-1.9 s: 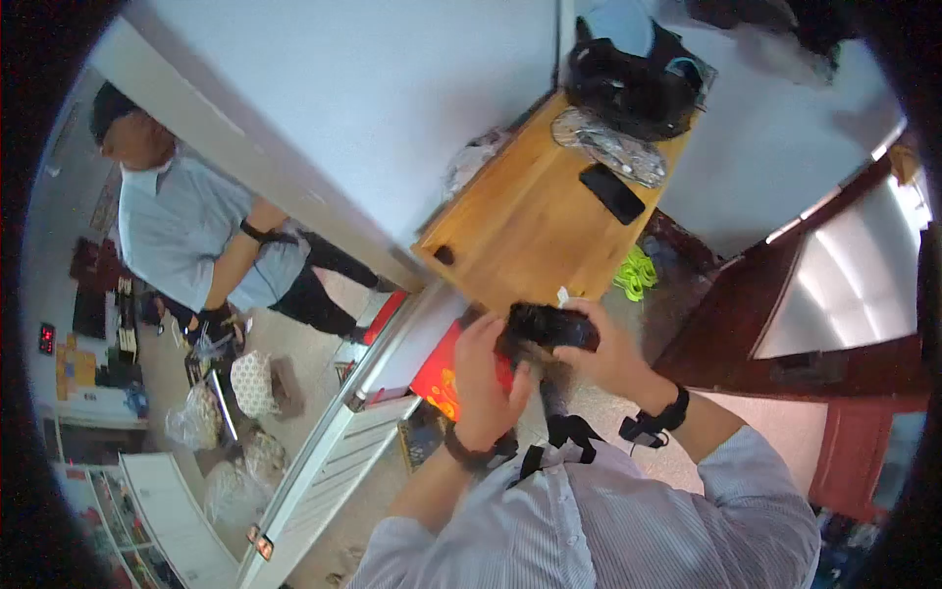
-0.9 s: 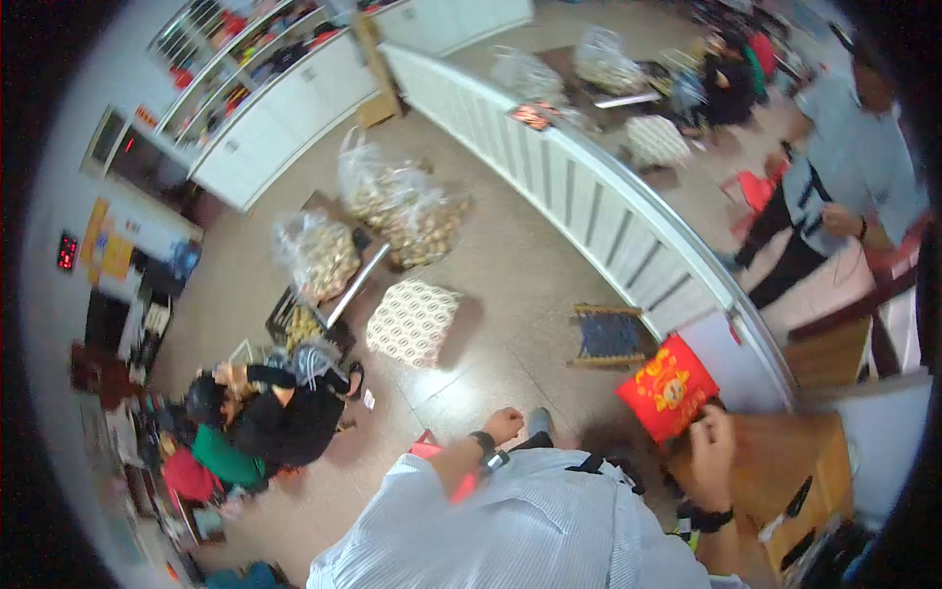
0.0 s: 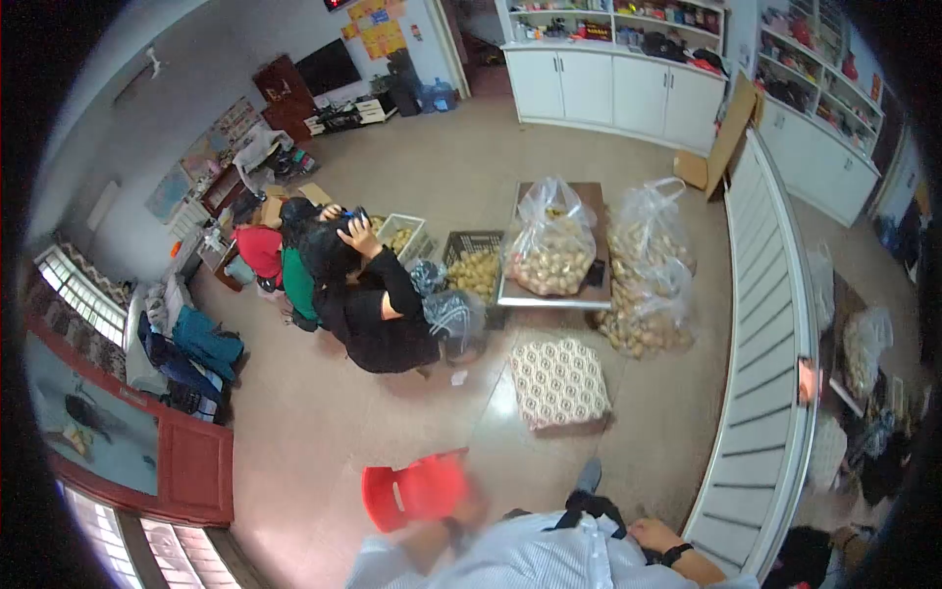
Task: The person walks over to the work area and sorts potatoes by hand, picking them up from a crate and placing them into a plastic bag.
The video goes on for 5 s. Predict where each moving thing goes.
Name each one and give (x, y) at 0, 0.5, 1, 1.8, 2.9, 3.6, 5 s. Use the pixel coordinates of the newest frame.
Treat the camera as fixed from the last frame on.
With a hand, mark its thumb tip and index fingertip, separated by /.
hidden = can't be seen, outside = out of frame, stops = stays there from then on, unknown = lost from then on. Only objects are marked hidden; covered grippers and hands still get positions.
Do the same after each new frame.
left hand: (485, 505)/(485, 507) (487, 502)/(490, 506) (475, 446)/(478, 452) (564, 515)/(563, 517) (539, 431)/(537, 438) (533, 336)/(530, 343) (471, 304)/(472, 310)
right hand: (628, 530)/(632, 532) (631, 468)/(634, 479) (624, 435)/(628, 439) (615, 390)/(621, 391) (638, 354)/(648, 358) (640, 283)/(645, 290) (576, 271)/(582, 275)

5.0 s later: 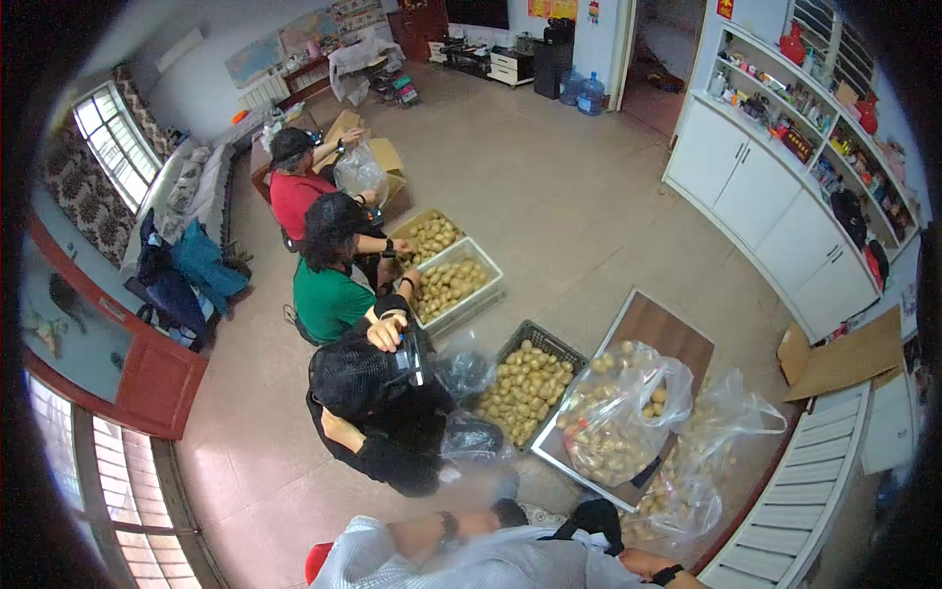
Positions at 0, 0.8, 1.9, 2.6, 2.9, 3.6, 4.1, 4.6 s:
left hand: (495, 530)/(493, 530) (532, 553)/(531, 532) (545, 471)/(551, 461) (568, 481)/(571, 485) (599, 536)/(601, 533) (484, 508)/(481, 507) (485, 514)/(482, 513) (512, 557)/(509, 556)
right hand: (619, 570)/(622, 570) (628, 546)/(630, 534) (638, 499)/(644, 496) (606, 544)/(617, 532) (621, 547)/(624, 537) (612, 525)/(612, 518) (600, 517)/(599, 512) (615, 528)/(611, 526)

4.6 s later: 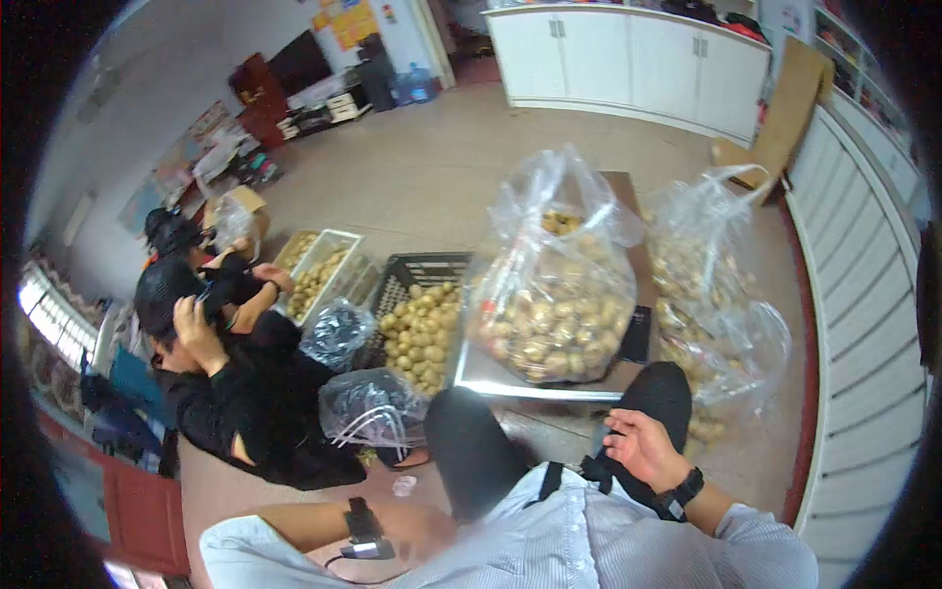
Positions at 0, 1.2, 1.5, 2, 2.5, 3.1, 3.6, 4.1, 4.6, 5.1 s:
clear plastic bag of potatoes: (556, 283) (549, 268) (544, 297) (544, 296) (541, 301) (544, 303) (545, 291) (543, 290) (543, 286) (548, 297)
left hand: (453, 549)/(457, 550) (459, 295)/(465, 296) (489, 305)/(486, 291) (513, 360)/(514, 343) (485, 360)/(481, 359) (464, 355)/(447, 356) (524, 359)/(510, 324) (521, 359)/(519, 354) (521, 361)/(522, 358) (530, 380)/(529, 368)
right hand: (625, 412)/(616, 415) (516, 347)/(505, 339) (559, 434)/(555, 431) (529, 371)/(525, 357) (494, 242)/(498, 253) (593, 214)/(604, 217) (566, 311)/(565, 294) (574, 361)/(566, 329) (550, 353)/(542, 316) (568, 369)/(572, 327)

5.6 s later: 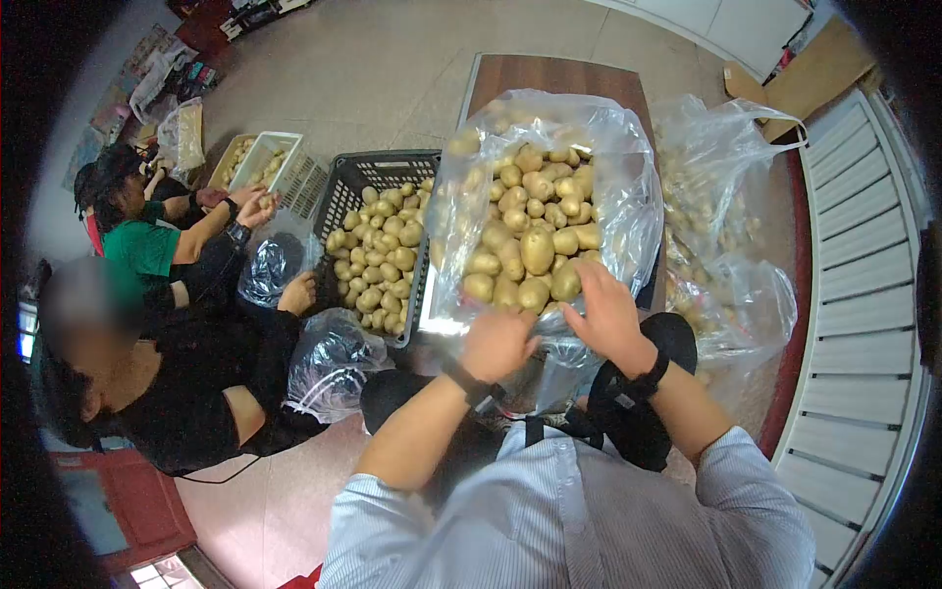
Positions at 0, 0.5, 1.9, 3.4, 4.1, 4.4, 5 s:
yellow potato: (565, 281) (559, 279) (451, 251) hidden hidden hidden hidden
large oval yellow potato: (537, 250) (537, 250) (536, 251) (551, 248) (501, 276) (487, 277) (415, 258)
left hand: (534, 340)/(526, 325) (463, 238)/(471, 246) (451, 246)/(460, 248) (394, 254)/(401, 253) (483, 266)/(500, 275) (474, 264)/(484, 257) (423, 276)/(400, 258)
right hand: (568, 309)/(583, 266) (560, 293)/(557, 267) (537, 268)/(548, 244) (551, 254)/(549, 236) (485, 285)/(489, 283) (485, 291)/(495, 264) (528, 323)/(533, 290)

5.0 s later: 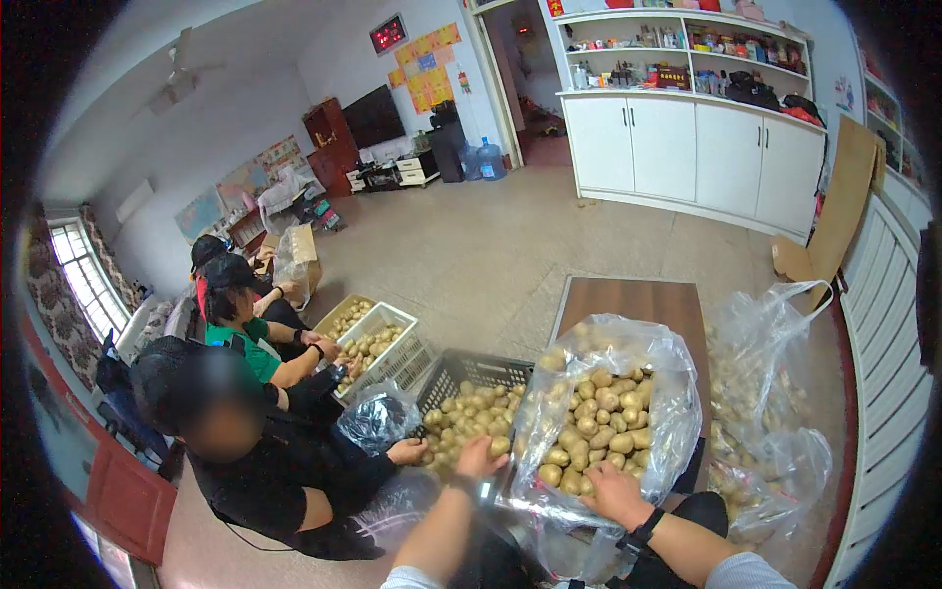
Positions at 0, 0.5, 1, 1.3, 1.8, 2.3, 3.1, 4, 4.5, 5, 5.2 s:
yellow potato: (589, 484) (592, 482) (598, 474) (600, 471) (598, 462) (539, 463) (499, 446) hidden hidden hidden hidden
left hand: (506, 459)/(490, 442) (492, 460)/(478, 452) (489, 463)/(476, 459) (490, 462)/(485, 457) (512, 446)/(515, 445) (532, 444)/(548, 455) (490, 434)/(499, 439) (483, 450)/(478, 446) (483, 452)/(471, 459) (539, 439)/(543, 442) (560, 453)/(563, 457)
right hand: (585, 499)/(592, 475) (590, 497)/(594, 473) (599, 490)/(599, 468) (599, 488)/(602, 465) (599, 477)/(596, 451) (543, 471)/(549, 451) (609, 488)/(615, 479) (598, 511)/(607, 494) (600, 505)/(599, 483) (594, 498)/(599, 477) (596, 497)/(599, 477)

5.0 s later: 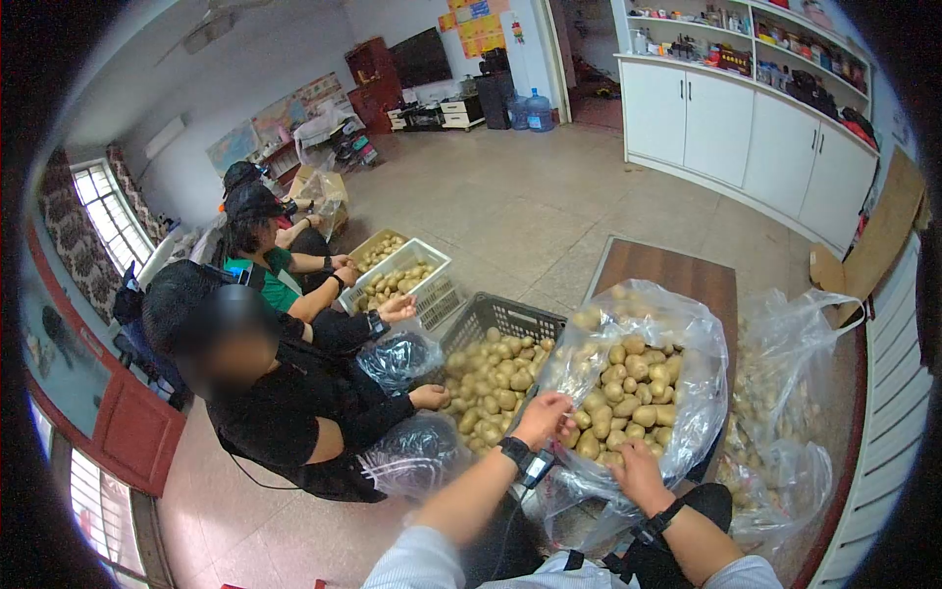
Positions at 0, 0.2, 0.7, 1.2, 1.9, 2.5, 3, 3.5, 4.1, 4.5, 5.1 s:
yellow potato: (612, 459) (612, 461) (614, 460) (629, 441) (605, 433) (544, 405) hidden hidden hidden hidden hidden
left hand: (568, 399)/(570, 402) (586, 417)/(588, 421) (592, 427)/(593, 429) (599, 432)/(598, 430) (614, 443)/(610, 427) (550, 387)/(546, 386) (507, 383)/(512, 389) (495, 388)/(500, 396) (518, 401)/(507, 406) (527, 405)/(510, 411) (531, 388)/(531, 387)
right hand: (611, 469)/(619, 448) (613, 469)/(619, 448) (615, 476)/(621, 454) (625, 441)/(634, 429) (619, 439)/(610, 439) (641, 445)/(654, 425) (653, 445)/(659, 433) (654, 451)/(656, 444) (655, 452)/(657, 448) (654, 448)/(655, 446) (618, 448)/(620, 436)

